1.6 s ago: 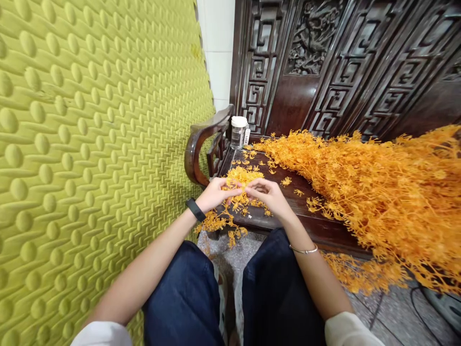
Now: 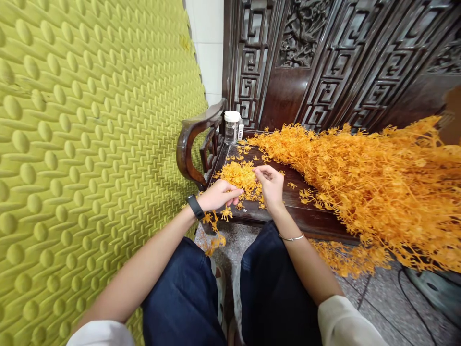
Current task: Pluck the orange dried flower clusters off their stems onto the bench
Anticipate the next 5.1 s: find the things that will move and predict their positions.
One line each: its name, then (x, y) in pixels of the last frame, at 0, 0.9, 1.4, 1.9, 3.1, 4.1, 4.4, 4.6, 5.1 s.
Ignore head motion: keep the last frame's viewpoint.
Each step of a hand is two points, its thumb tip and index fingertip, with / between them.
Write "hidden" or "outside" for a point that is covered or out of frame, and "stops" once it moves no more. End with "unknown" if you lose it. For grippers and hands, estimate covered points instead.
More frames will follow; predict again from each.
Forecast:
orange dried flower sprig: (215, 221) (212, 220) (209, 220) (210, 220) (214, 221) (221, 211) (218, 216) (222, 219) (226, 215)
left hand: (246, 191)/(236, 206) (237, 187)/(237, 196) (238, 195)/(233, 205) (243, 186)/(242, 196) (237, 182)/(240, 189) (237, 180)/(236, 180) (241, 182)/(237, 191) (242, 184)/(240, 191) (249, 179)/(245, 188)
right hand: (253, 170)/(252, 172) (277, 157)/(273, 150) (239, 188)/(232, 184) (253, 171)/(252, 174) (276, 165)/(272, 164) (240, 190)/(239, 194) (243, 181)/(243, 187) (244, 178)/(246, 183) (249, 173)/(247, 176)

